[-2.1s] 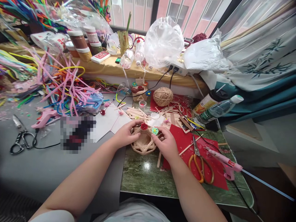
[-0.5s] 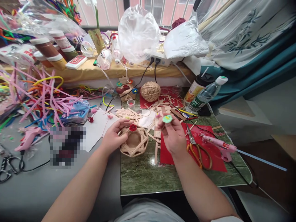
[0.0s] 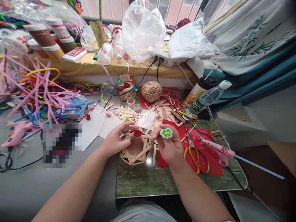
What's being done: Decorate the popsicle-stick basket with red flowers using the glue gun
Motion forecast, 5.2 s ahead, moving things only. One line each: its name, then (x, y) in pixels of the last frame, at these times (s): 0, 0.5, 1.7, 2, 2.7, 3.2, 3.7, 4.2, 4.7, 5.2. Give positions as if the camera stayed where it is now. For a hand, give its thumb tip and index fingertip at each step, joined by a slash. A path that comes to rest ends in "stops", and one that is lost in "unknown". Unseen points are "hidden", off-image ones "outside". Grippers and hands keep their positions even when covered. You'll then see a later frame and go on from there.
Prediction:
green pipe-cleaner flower: (166, 133) (155, 131) (145, 133) (131, 125) (134, 126) (143, 130) (143, 131) (147, 133) stops
left hand: (130, 140)/(135, 124) (129, 138)/(133, 123) (127, 137)/(132, 123) (127, 137)/(132, 123) (134, 133)/(135, 121) (143, 135)/(145, 131) (140, 134)/(144, 129) (144, 134)/(147, 132) (143, 135)/(147, 132) (144, 136)/(147, 134)
right hand: (164, 134)/(160, 127) (152, 134)/(146, 133) (143, 140)/(144, 129) (146, 140)/(146, 130) (144, 135)/(142, 130) (145, 136)/(143, 136) (146, 136)/(144, 136) (147, 136)/(145, 134) (149, 137)/(147, 140) (149, 138)/(149, 139)

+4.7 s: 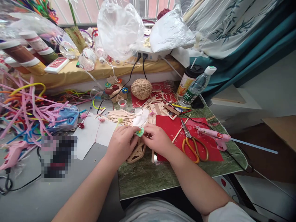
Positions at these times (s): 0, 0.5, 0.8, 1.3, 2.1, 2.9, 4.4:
pink pipe-cleaner flower: (152, 113) (152, 113) (152, 113) (152, 113) (152, 113) (157, 110) (175, 116)
popsicle-stick basket: (135, 148) (135, 148) (135, 148) (135, 148) (131, 150) (122, 154) (122, 154)
left hand: (136, 134)/(139, 131) (137, 135)/(140, 133) (139, 137)/(142, 136) (139, 137)/(140, 137) (137, 138)/(140, 136) (112, 123)/(116, 121) (113, 125)/(114, 123)
right hand: (142, 136)/(141, 139) (143, 137)/(143, 138) (143, 134)/(141, 131) (141, 136)/(144, 137) (152, 122)/(151, 124) (154, 119)/(155, 111) (166, 119)/(174, 125)

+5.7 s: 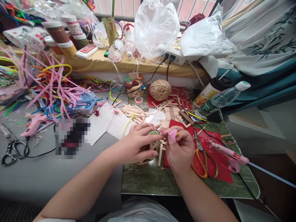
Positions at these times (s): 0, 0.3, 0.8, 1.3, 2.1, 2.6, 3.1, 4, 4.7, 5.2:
pink pipe-cleaner flower: (173, 134) (188, 128) (184, 125) (153, 147) (120, 126) (133, 125) (140, 131) (140, 132) (147, 143) (143, 134)
left hand: (157, 156)/(165, 137) (148, 140)/(156, 125) (124, 114)/(118, 104) (147, 148)/(154, 143) (126, 132)/(123, 128) (143, 132)/(135, 129) (149, 137)/(141, 134) (150, 138)/(142, 136) (155, 145)/(151, 139) (151, 137)/(146, 135)
right hand: (169, 135)/(176, 141) (181, 128)/(188, 134) (180, 125)/(186, 130) (155, 152)/(156, 151) (159, 139)/(159, 138) (148, 151)/(146, 144) (149, 154)/(151, 141) (148, 150)/(149, 154) (149, 146)/(152, 148) (149, 145)/(149, 148)

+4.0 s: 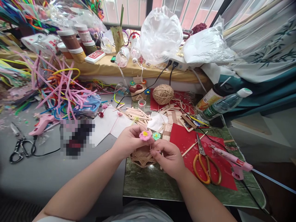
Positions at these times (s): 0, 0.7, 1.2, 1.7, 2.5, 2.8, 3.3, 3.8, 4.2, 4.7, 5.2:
pink pipe-cleaner flower: (145, 134) (151, 145) (146, 136) (149, 131) (140, 132) (126, 135) (130, 140) stops
left hand: (154, 141)/(147, 138) (159, 148)/(155, 142) (156, 140)/(150, 137) (159, 143)/(157, 141) (148, 135)/(147, 133) (133, 137)/(133, 137) (129, 140)/(134, 141) (128, 140)/(130, 142) (128, 137)/(129, 141) (131, 141)/(130, 142) (134, 142)/(131, 144)
right hand: (152, 152)/(153, 157) (153, 149)/(156, 150) (153, 148)/(153, 150) (155, 145)/(155, 151) (156, 148)/(153, 146) (160, 145)/(156, 142) (158, 145)/(155, 142) (137, 159)/(128, 149) (133, 158)/(127, 143) (139, 159)/(131, 151) (138, 161)/(133, 156)

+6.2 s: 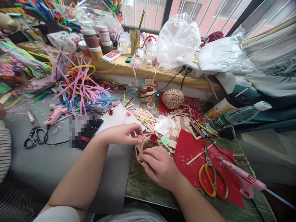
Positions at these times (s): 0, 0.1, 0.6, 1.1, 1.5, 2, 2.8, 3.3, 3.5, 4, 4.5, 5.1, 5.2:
green pipe-cleaner flower: (165, 140) (165, 140) (165, 140) (165, 140) (165, 140) (165, 140) (165, 140) (165, 140) (165, 140) (165, 140) (165, 140) (171, 138) (172, 137)
left hand: (142, 142)/(142, 138) (141, 144)/(142, 137) (140, 146)/(142, 138) (141, 144)/(141, 139) (139, 142)/(143, 139) (140, 141)/(142, 139) (143, 141)/(140, 139) (142, 139)/(140, 140) (140, 142)/(141, 139) (139, 121)/(131, 126) (143, 128)/(133, 132) (151, 141)/(150, 139) (155, 148)/(156, 142)
right hand: (145, 163)/(140, 157) (145, 164)/(140, 158) (144, 161)/(140, 154) (144, 161)/(139, 152) (144, 161)/(139, 151) (144, 161)/(140, 153) (144, 161)/(140, 153) (144, 161)/(141, 155) (144, 161)/(140, 154) (170, 151)/(170, 145) (173, 138)/(173, 140) (168, 138)/(169, 134) (167, 138)/(168, 134)

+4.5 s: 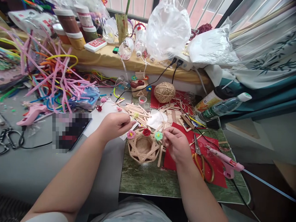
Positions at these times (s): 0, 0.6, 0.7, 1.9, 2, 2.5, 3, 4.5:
green pipe-cleaner flower: (158, 136) (163, 132) (164, 130) (174, 131) (171, 131) (170, 130) (167, 132) (168, 133)
pink pipe-cleaner flower: (131, 134) (136, 133) hidden hidden hidden (140, 129) hidden hidden
left hand: (133, 123)/(124, 128) (143, 136)/(141, 134) (147, 143)/(148, 137) (154, 149)/(159, 147) (155, 151)/(157, 149) (154, 154)/(164, 152) (154, 150)/(157, 151) (155, 142)/(159, 141)
right hand: (164, 132)/(164, 134) (159, 132)/(160, 128) (159, 132)/(160, 128) (174, 133)/(168, 128) (171, 133)/(166, 128) (168, 132)/(165, 126) (164, 134)/(163, 128) (162, 137)/(160, 137)

